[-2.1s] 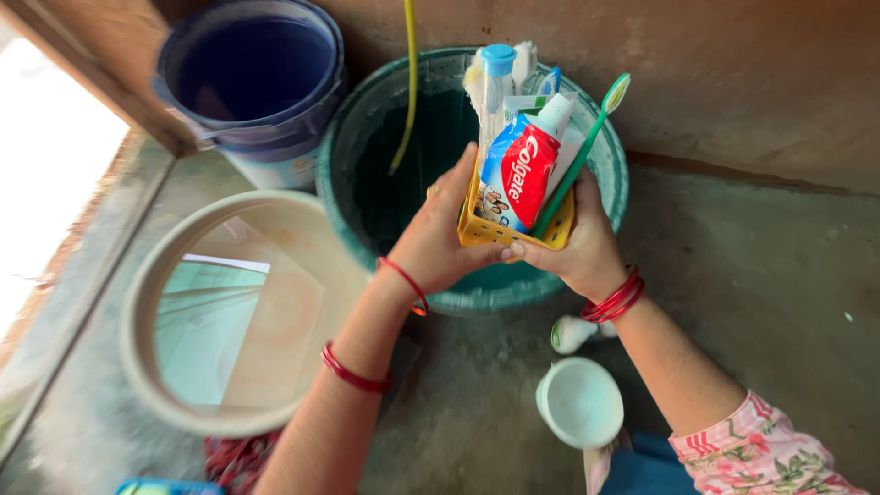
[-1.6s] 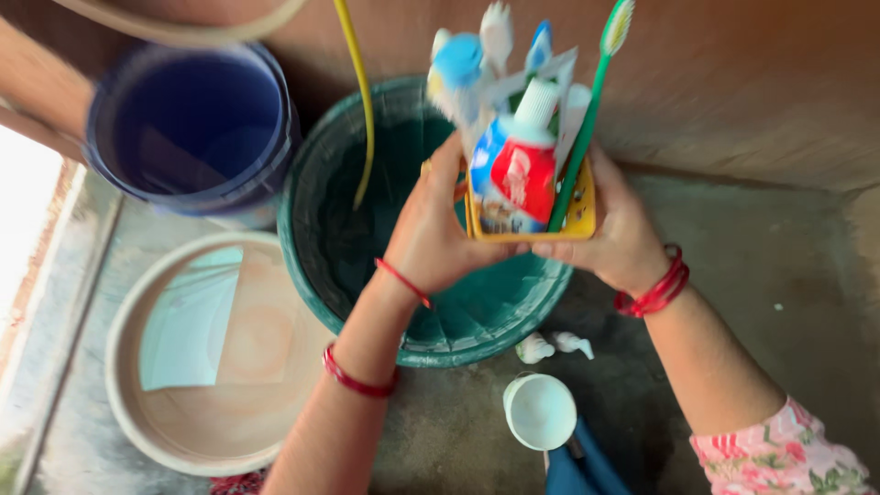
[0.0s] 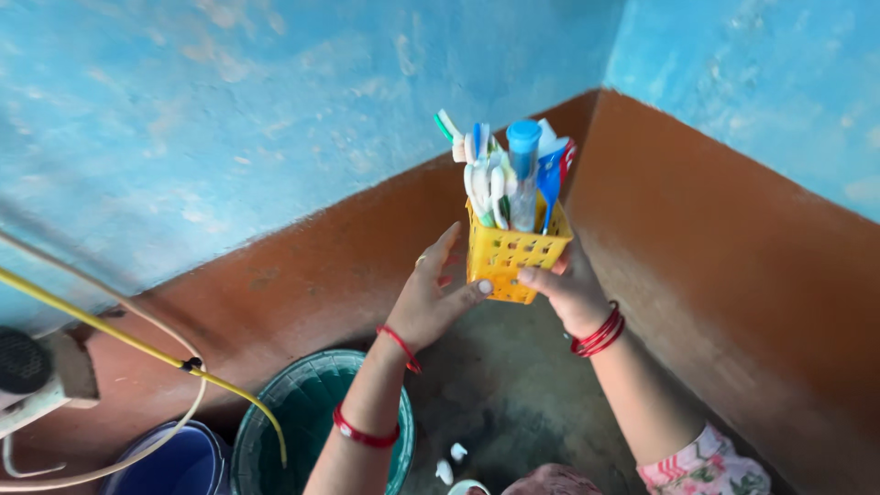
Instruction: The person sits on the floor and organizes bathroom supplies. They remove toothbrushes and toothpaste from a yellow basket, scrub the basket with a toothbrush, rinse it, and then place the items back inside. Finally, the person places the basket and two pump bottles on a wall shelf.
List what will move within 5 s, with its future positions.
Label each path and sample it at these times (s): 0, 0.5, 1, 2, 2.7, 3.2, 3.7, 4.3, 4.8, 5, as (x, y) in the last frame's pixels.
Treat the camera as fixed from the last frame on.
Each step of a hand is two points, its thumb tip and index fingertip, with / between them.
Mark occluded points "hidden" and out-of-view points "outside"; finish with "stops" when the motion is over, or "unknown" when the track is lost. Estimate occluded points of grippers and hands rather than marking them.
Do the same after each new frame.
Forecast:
yellow basket with toothbrushes and toothpaste: (514, 253) (614, 204) (762, 66) outside outside outside outside outside outside outside
left hand: (489, 288)/(455, 225) (599, 234)/(565, 169) (728, 97)/(714, 51) outside outside outside outside outside outside outside
right hand: (524, 273)/(531, 202) (622, 224)/(610, 173) (757, 112)/(749, 50) outside outside outside outside outside outside outside

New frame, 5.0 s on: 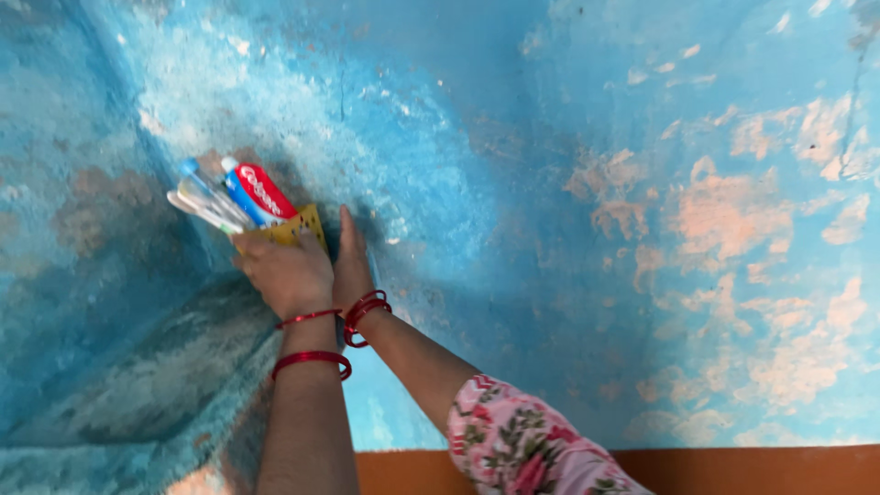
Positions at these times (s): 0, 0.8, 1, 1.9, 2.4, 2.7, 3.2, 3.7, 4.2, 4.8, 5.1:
left hand: (303, 228)/(223, 237) (324, 462)/(269, 415) outside unknown
right hand: (305, 255)/(341, 203) (321, 470)/(317, 396) outside/(311, 456) unknown

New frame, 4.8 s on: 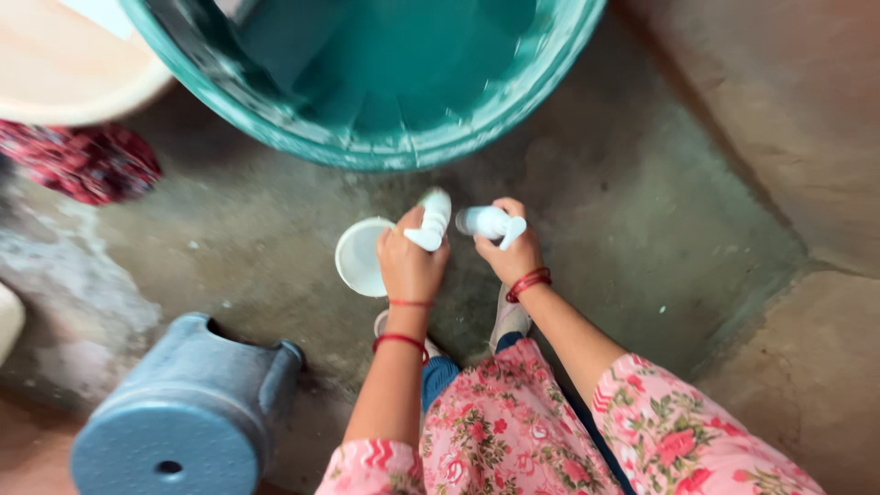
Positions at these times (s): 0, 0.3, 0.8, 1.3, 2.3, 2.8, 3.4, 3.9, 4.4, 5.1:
slim white pump bottle: (485, 223) (545, 236) hidden hidden hidden hidden hidden hidden hidden hidden
white pump bottle with green label: (433, 217) (466, 260) hidden hidden hidden hidden hidden hidden hidden hidden
left hand: (441, 235)/(424, 208) (470, 278)/(429, 237) unknown
right hand: (477, 236)/(497, 204) (528, 252)/(561, 196) unknown

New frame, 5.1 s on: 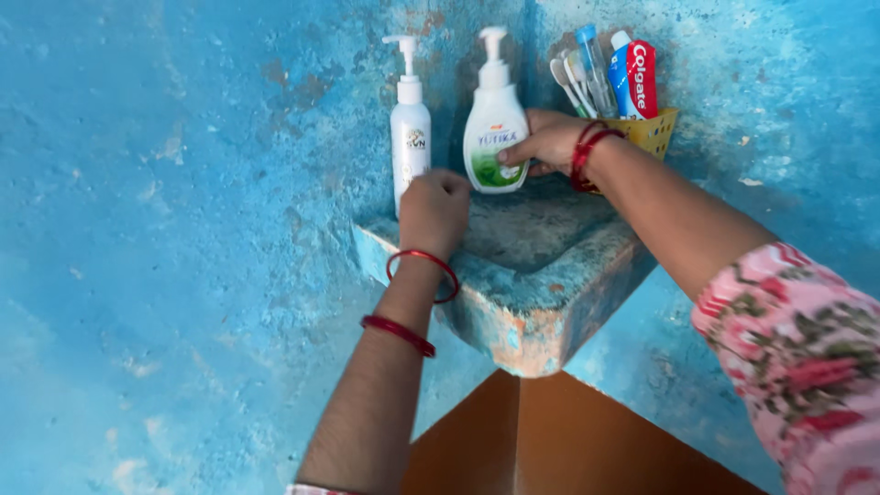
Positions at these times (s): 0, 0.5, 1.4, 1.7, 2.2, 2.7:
white pump bottle with green label: (495, 135) (452, 149) (453, 159) stops
left hand: (459, 184)/(464, 187) (464, 199)/(463, 203) (458, 207)/(446, 211) (504, 325)/(447, 268) (499, 353)/(434, 298) outside
right hand: (497, 157)/(488, 138) (460, 175)/(453, 149) (514, 262)/(515, 194) (515, 354)/(532, 254) (505, 331)/(526, 280) outside

